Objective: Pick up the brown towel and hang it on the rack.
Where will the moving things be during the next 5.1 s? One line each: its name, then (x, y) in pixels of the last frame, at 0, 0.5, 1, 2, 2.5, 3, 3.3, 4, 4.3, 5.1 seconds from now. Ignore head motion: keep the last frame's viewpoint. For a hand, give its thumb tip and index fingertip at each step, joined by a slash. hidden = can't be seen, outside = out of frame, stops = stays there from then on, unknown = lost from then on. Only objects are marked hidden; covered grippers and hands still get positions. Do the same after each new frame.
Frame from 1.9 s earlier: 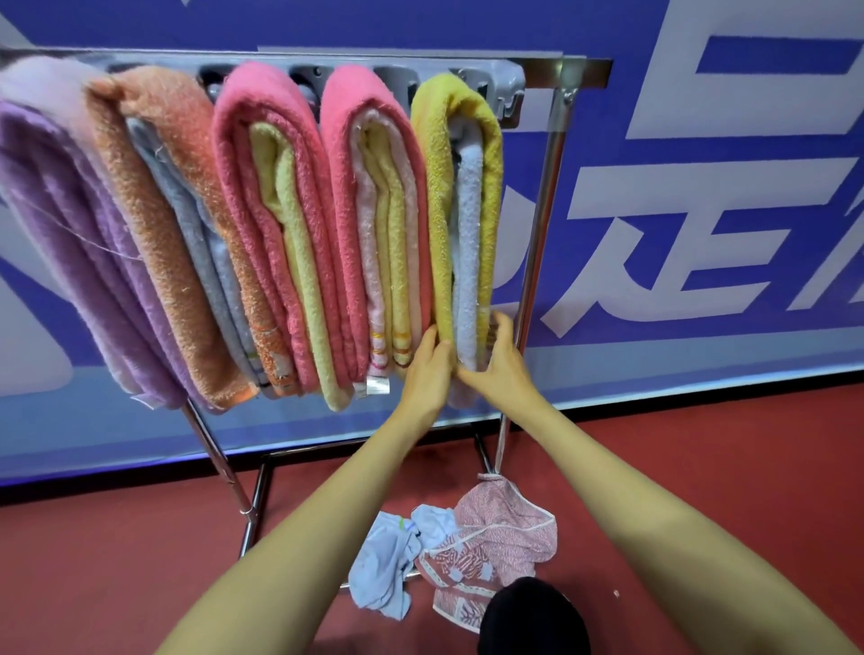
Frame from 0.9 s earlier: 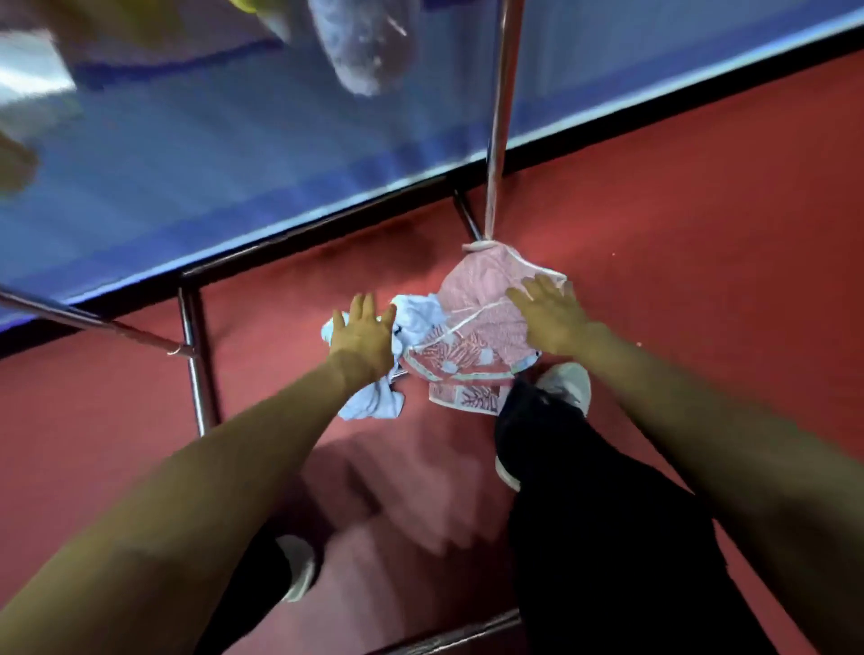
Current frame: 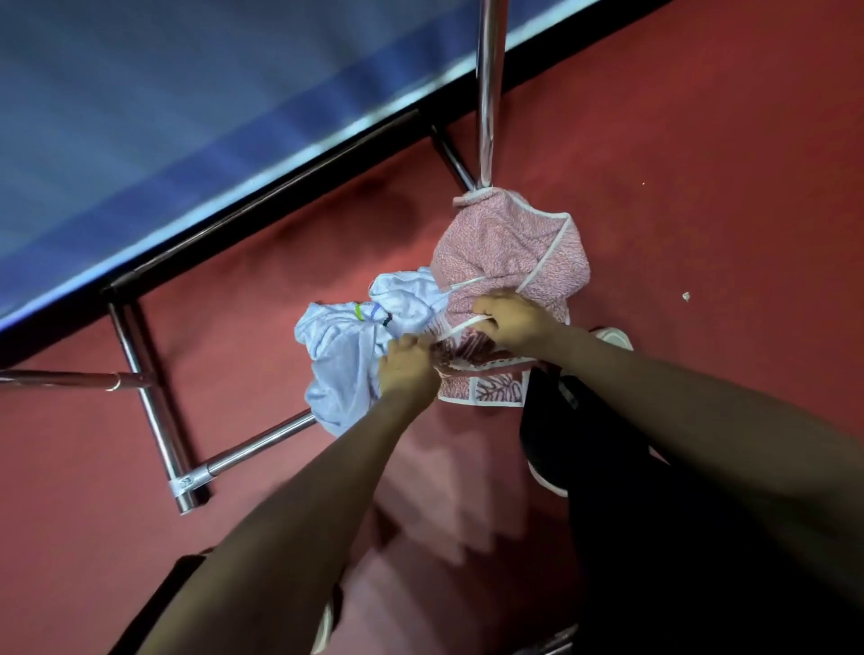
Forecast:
pinkish-brown leaf-patterned towel: (505, 281) (497, 285) (388, 389) (194, 646) (257, 547) (231, 606) (222, 606) (204, 609) (243, 532) outside
light gray striped towel: (344, 365) (334, 363) outside stops
left hand: (424, 365)/(426, 327) (392, 369)/(372, 341) (267, 400)/(254, 418) (207, 573)/(98, 547) (180, 533)/(196, 515) (176, 594)/(188, 579) (168, 554)/(81, 531) (102, 600)/(11, 570) (132, 555)/(120, 552) outside
right hand: (482, 322)/(485, 326) (450, 336)/(443, 333) (334, 306)/(328, 308) (134, 549)/(136, 554) (222, 390)/(202, 380) (245, 513)/(231, 516) (271, 523)/(245, 532) (245, 466)/(242, 464) (248, 405)/(237, 413) unknown

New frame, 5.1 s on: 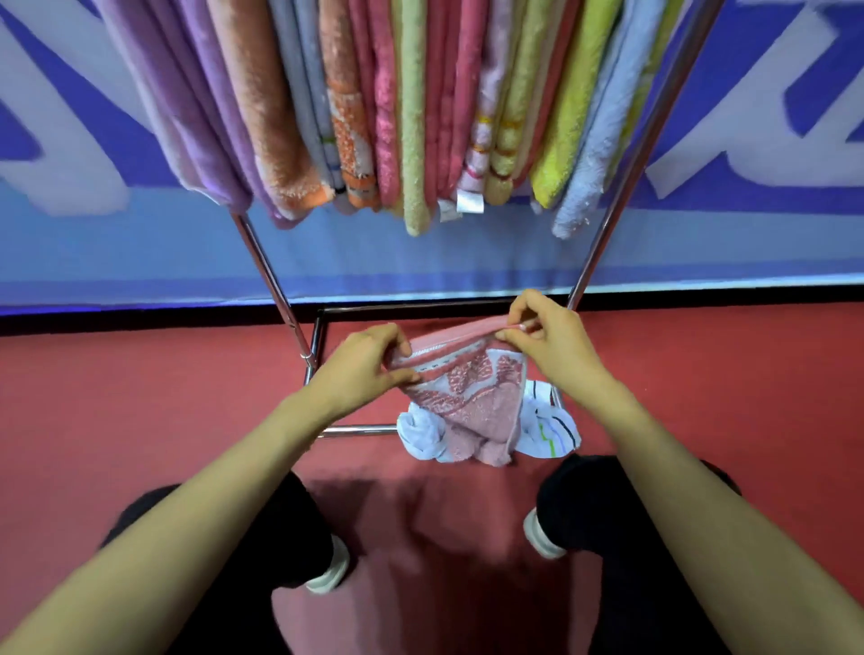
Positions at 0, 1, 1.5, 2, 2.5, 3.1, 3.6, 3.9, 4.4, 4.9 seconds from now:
pinkish-brown leaf-patterned towel: (473, 389) (475, 278) (456, 247) (451, 239) (435, 227) (466, 227) (472, 219) (504, 236) (524, 217) (521, 209)
left hand: (420, 380)/(405, 358) outside outside outside outside outside outside outside (491, 24)/outside outside/(496, 5)
right hand: (498, 336)/(514, 328) outside outside outside outside outside outside outside outside outside

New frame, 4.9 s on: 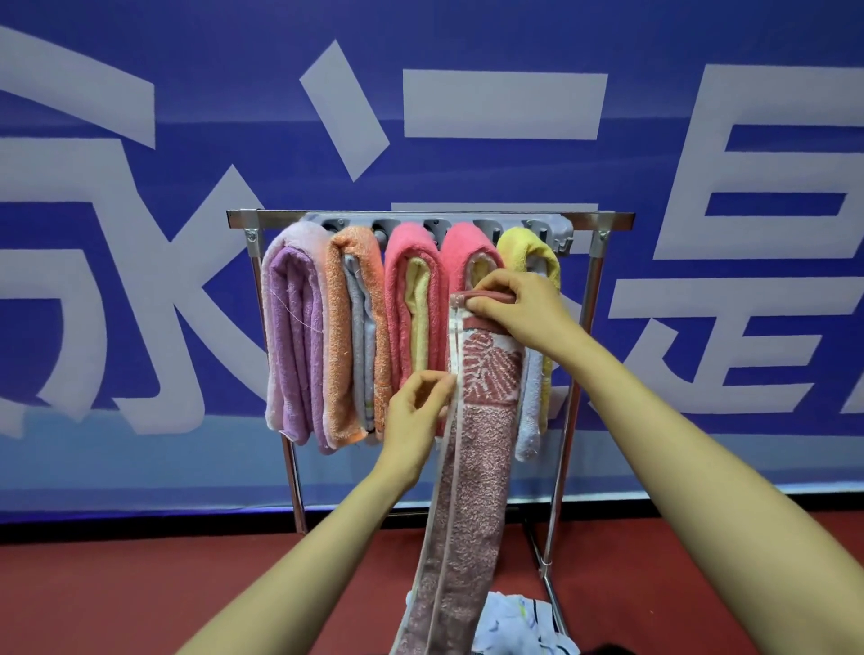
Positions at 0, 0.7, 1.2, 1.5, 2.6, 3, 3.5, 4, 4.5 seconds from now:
pinkish-brown leaf-patterned towel: (473, 466) (486, 463) (483, 455) (486, 457) (489, 455) (500, 448) (484, 468) (477, 489) (467, 467)
left hand: (453, 378)/(456, 383) (460, 411)/(459, 400) (477, 438)/(462, 413) (480, 452)/(453, 442) (462, 445)/(468, 441) (479, 447)/(476, 449) (474, 461)/(455, 441) (474, 404)/(475, 356) (463, 403)/(466, 346)
right hand: (466, 299)/(468, 297) (470, 298)/(469, 299) (480, 287)/(477, 287) (506, 284)/(506, 283) (503, 276)/(501, 276) (515, 273)/(512, 271) (539, 305)/(543, 305) (507, 353)/(506, 378) (491, 361)/(483, 361)

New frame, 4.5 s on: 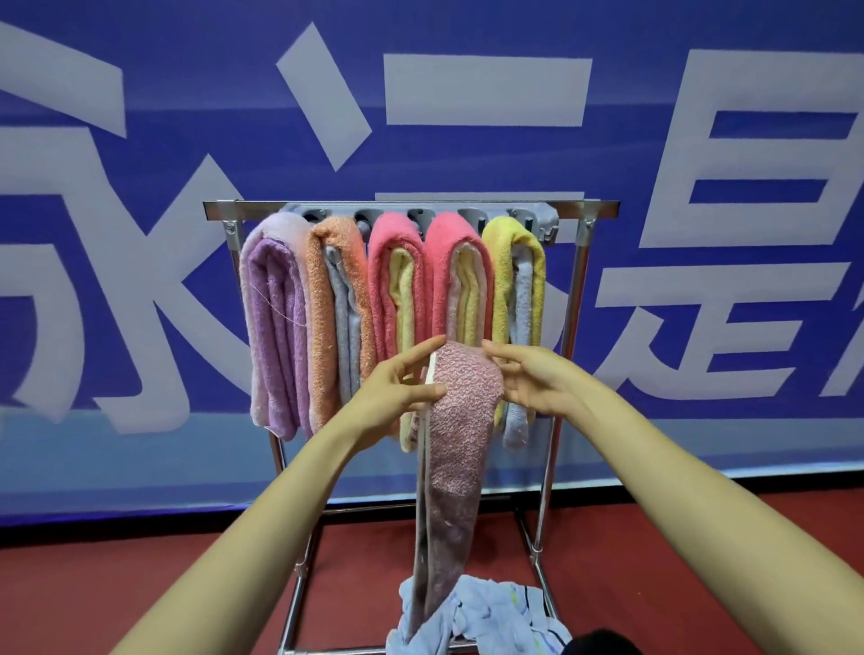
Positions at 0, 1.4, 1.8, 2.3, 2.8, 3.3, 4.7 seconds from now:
pinkish-brown leaf-patterned towel: (454, 459) (463, 477) (469, 460) (459, 472) (466, 444) (455, 447) (493, 473)
left hand: (448, 395)/(451, 337) (445, 369)/(443, 350) (457, 375)/(452, 335) (471, 381)/(454, 333) (456, 374)/(453, 329) (450, 369)/(441, 321) (461, 374)/(441, 314)
right hand: (476, 353)/(468, 352) (475, 360)/(473, 348) (476, 350)/(488, 333) (492, 359)/(493, 335) (478, 341)/(497, 326) (469, 364)/(482, 368) (495, 339)/(502, 338)

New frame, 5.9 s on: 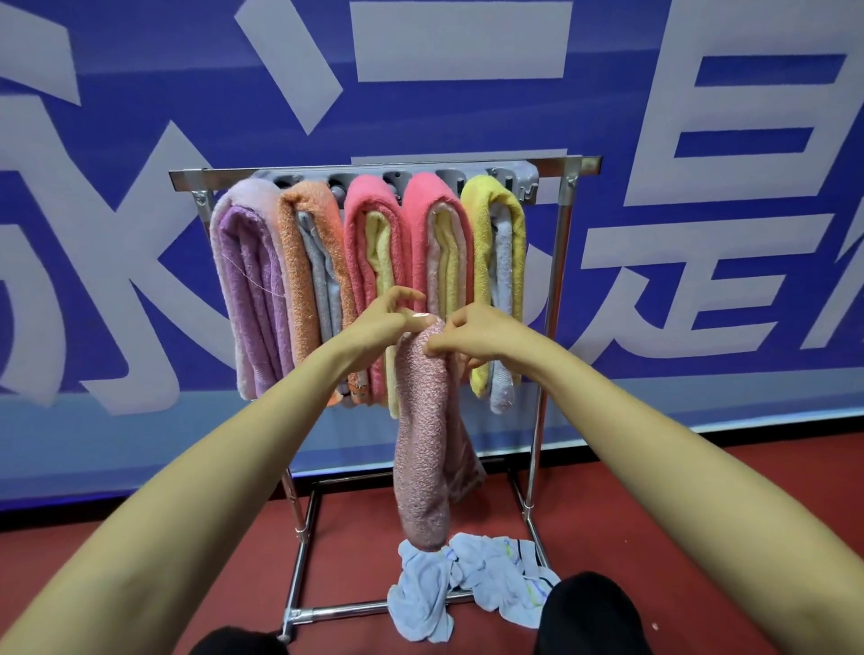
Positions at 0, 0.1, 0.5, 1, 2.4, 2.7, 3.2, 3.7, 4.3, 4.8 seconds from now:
pinkish-brown leaf-patterned towel: (428, 432) (432, 433) (454, 411) (600, 330) (531, 296) (536, 293) (547, 295) (542, 292) (526, 381) (526, 381)
left hand: (436, 322)/(427, 302) (433, 326)/(432, 309) (467, 320)/(475, 306) (589, 214)/(600, 197) (515, 173)/(516, 179) (541, 170)/(523, 187) (542, 187)/(520, 189) (541, 225)/(537, 181) (451, 447)/(458, 421) (407, 599)/(402, 576)
right hand: (426, 352)/(453, 341) (420, 350)/(452, 339) (480, 290)/(484, 303) (622, 202)/(611, 196) (550, 198)/(552, 200) (549, 269)/(559, 265) (572, 291)/(579, 291) (561, 293)/(567, 268) (514, 424)/(509, 399) (477, 582)/(480, 565)

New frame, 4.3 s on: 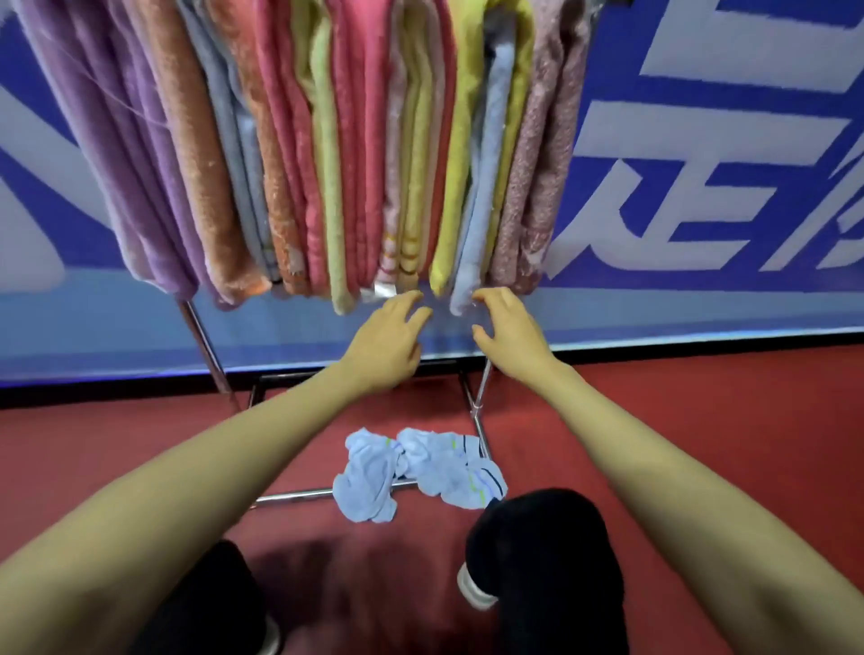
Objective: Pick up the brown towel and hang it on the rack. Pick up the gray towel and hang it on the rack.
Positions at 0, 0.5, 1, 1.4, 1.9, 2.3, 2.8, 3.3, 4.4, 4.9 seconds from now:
light gray striped towel: (367, 475) (367, 475) (367, 465) (368, 464) (367, 469) (353, 453) (382, 453) (352, 408) (361, 415) (380, 416)
left hand: (405, 352)/(416, 323) (352, 494)/(347, 473) (360, 492)/(356, 478) (375, 487)/(372, 484) (367, 456)/(368, 452) (329, 414)/(329, 410) (373, 412)/(370, 408) (303, 365)/(308, 370) (344, 380)/(339, 381) (389, 410)/(376, 408)
right hand: (479, 330)/(477, 301) (423, 479)/(426, 462) (374, 483)/(370, 479) (377, 485)/(371, 488) (381, 468)/(378, 458) (381, 423)/(392, 421) (365, 400)/(373, 402) (403, 405)/(404, 403) (380, 408)/(384, 392) (389, 375)/(387, 370)

